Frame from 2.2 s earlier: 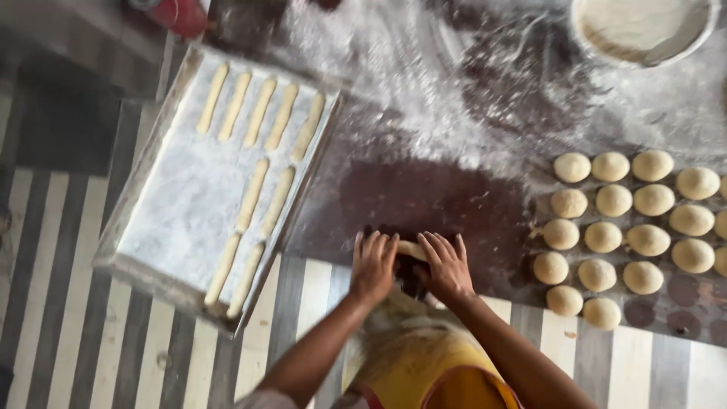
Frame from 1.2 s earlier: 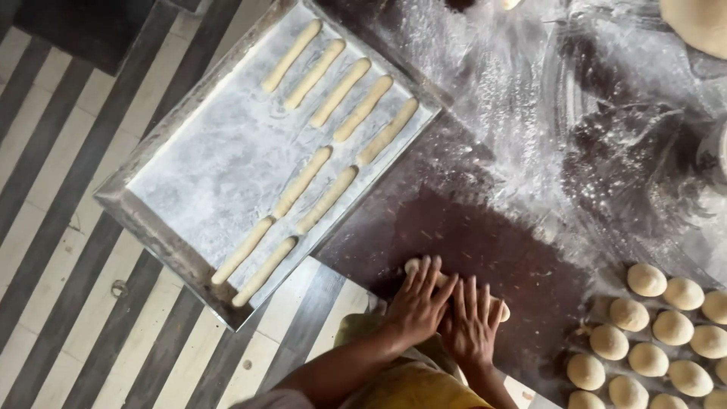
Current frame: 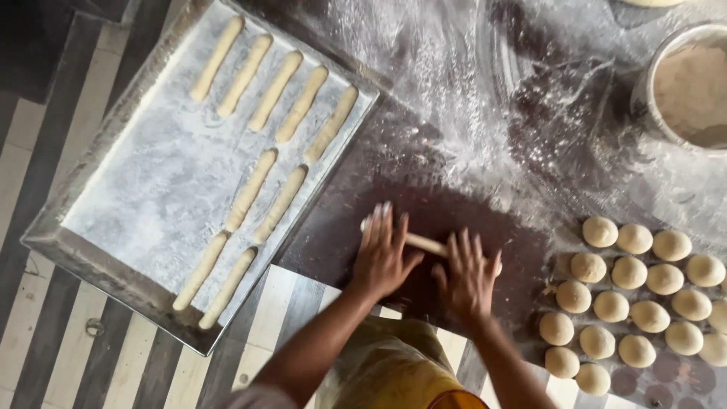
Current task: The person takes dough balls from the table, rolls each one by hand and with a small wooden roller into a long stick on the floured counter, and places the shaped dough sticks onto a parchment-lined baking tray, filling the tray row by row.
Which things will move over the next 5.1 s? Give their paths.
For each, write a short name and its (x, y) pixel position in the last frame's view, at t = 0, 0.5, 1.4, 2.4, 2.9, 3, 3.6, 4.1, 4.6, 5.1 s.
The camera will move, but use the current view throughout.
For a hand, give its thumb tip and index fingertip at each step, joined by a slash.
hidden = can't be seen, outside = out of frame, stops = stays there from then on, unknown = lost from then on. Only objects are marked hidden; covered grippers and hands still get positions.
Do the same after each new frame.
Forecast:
dough piece: (429, 245) (449, 214) (438, 251) (436, 300) (247, 235) (214, 217) (207, 193) (242, 174) (225, 182) (225, 182)
left hand: (424, 252)/(406, 208) (436, 189)/(421, 151) (447, 276)/(444, 234) (390, 292)/(392, 282) (263, 259)/(262, 239) (239, 244)/(237, 226) (225, 240)/(213, 219) (276, 150)/(266, 131) (239, 203)/(226, 174) (337, 249)/(336, 222)
right hand: (436, 261)/(457, 230) (476, 201)/(509, 174) (449, 279)/(463, 237) (468, 292)/(473, 276) (306, 204)/(303, 193) (274, 179)/(273, 171) (286, 154)/(279, 137) (443, 252)/(446, 240) (452, 269)/(454, 256) (633, 346)/(663, 367)

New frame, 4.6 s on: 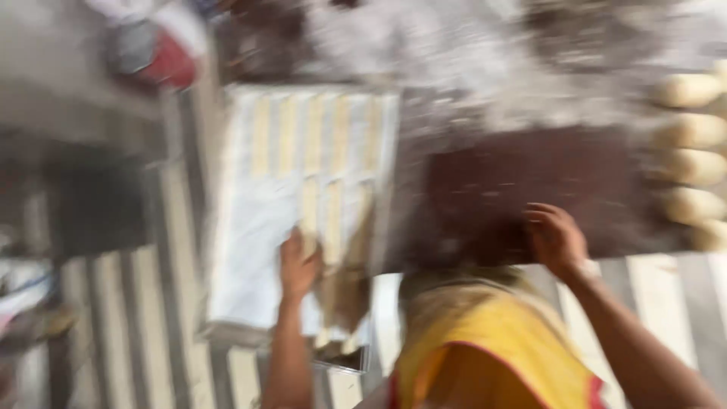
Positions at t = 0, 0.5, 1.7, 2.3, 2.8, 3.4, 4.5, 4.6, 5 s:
dough piece: outside outside (460, 212) (468, 214) (479, 229) (506, 244) (493, 220) (489, 199) (494, 240)
left hand: (319, 251)/(299, 230) (419, 252)/(407, 228) (511, 190)/(468, 165) (505, 198)/(474, 170) (521, 227)/(497, 198) (495, 264)/(492, 237) (485, 201)/(455, 171) (476, 176)/(445, 147) (478, 244)/(446, 214)
right hand: (539, 227)/(535, 214) outside (571, 207)/(570, 193) (556, 195)/(555, 178) (558, 198)/(556, 183) (531, 261)/(525, 230) (493, 209)/(510, 165) (490, 178)/(512, 131) (512, 247)/(521, 205)

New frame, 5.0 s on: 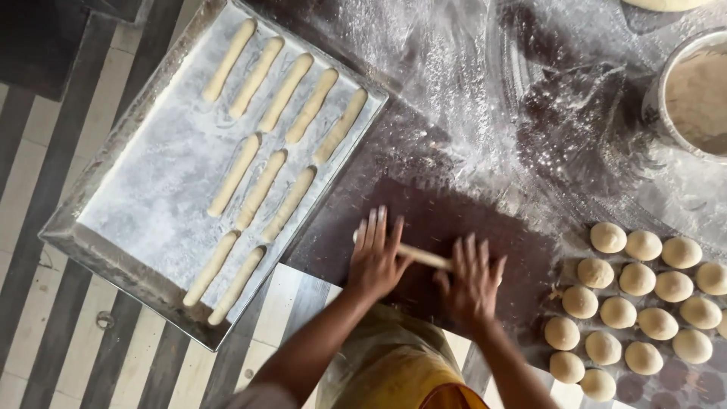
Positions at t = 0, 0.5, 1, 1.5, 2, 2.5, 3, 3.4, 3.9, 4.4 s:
dough piece: (425, 257) (425, 265) (430, 255) (431, 271) (427, 267) (426, 299) (428, 307) (218, 265) (188, 232) (187, 228)
left hand: (413, 257)/(398, 217) (407, 268)/(392, 228) (418, 258)/(411, 215) (446, 277)/(440, 235) (419, 271)/(416, 235) (381, 302)/(380, 269) (388, 298)/(387, 286) (227, 284)/(228, 264) (197, 249)/(195, 228) (203, 256)/(192, 210)
right hand: (439, 271)/(464, 239) (441, 290)/(458, 255) (452, 267)/(473, 234) (439, 275)/(471, 241) (429, 275)/(455, 238) (449, 325)/(469, 287) (464, 298)/(466, 290) (269, 236)/(267, 227) (233, 199)/(224, 188) (235, 198)/(227, 177)

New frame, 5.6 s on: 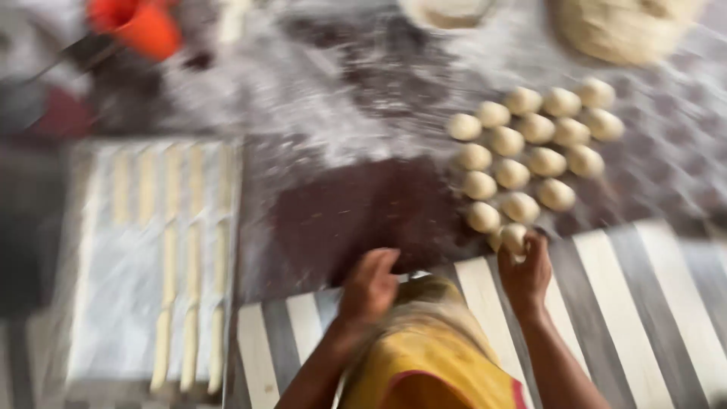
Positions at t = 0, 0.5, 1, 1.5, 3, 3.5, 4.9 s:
dough piece: (515, 239) (392, 249) (373, 184) (368, 173) (399, 188) (399, 200) (377, 153)
left hand: (395, 273)/(394, 247) (401, 255)/(381, 231) (396, 157)/(364, 137) (383, 136)/(354, 116) (413, 183)/(400, 157) (390, 201)/(375, 178) (347, 129)/(323, 109)
right hand: (501, 242)/(520, 233) (443, 184)/(444, 175) (446, 183)/(447, 178) (440, 186)/(440, 177) (397, 207)/(389, 181) (404, 218)/(401, 187) (392, 121)/(410, 87)

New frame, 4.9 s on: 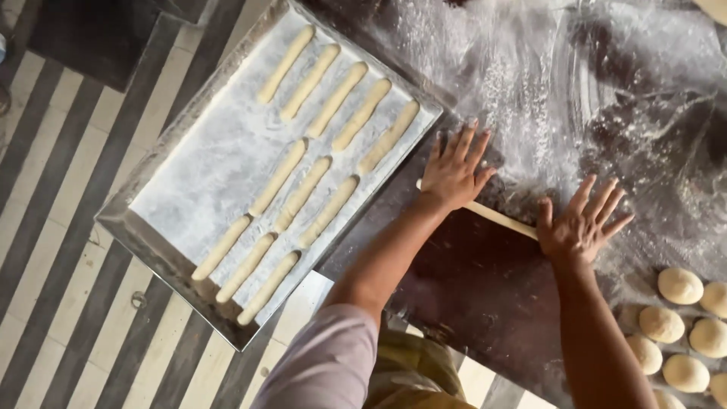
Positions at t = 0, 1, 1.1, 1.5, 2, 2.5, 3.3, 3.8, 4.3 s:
dough piece: (498, 217) (464, 280) (452, 295) (477, 245) (471, 257) (452, 294) (308, 197) (282, 171) (278, 156)
left hand: (490, 174)/(482, 134) (459, 301)/(468, 266) (445, 323)/(453, 288) (488, 236)/(484, 194) (481, 257)/(475, 218) (403, 308)/(403, 277) (282, 234)/(283, 218) (255, 212)/(252, 197) (267, 152)/(259, 145)
right hand: (541, 200)/(589, 179) (457, 309)/(484, 271) (446, 337)/(468, 298) (491, 246)/(524, 213) (470, 271)/(491, 235) (492, 341)/(515, 313) (326, 186)/(324, 175) (308, 141)/(293, 127) (452, 183)/(456, 169)

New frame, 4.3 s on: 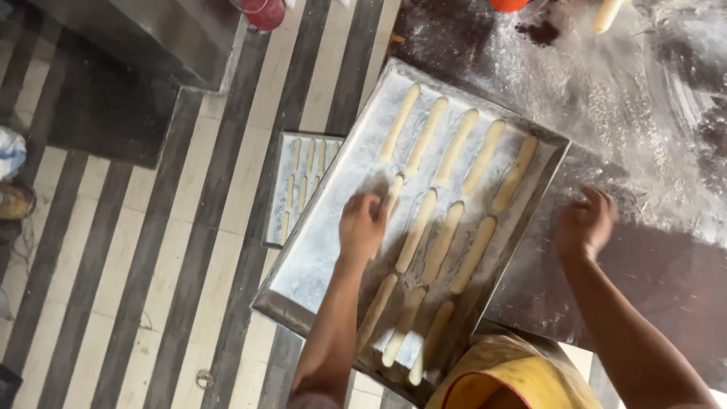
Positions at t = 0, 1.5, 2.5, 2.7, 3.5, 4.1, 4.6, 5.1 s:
dough piece: (386, 210) (377, 226) (392, 227) (400, 225) (423, 221) stops
dough piece: hidden hidden hidden hidden hidden outside (630, 318) (668, 269)
left hand: (384, 208)/(375, 202) (427, 145)/(419, 115) (394, 211)/(386, 177) (395, 204)/(390, 173) (361, 262)/(355, 232) (564, 336)/(571, 316) (583, 321)/(583, 287) (638, 237)/(611, 193)
right hand: (573, 206)/(572, 192) (569, 244)/(580, 227) (573, 244)/(582, 229) (577, 243)/(586, 229) (557, 262)/(566, 244) outside (692, 303)/(702, 288) (677, 295)/(683, 282)

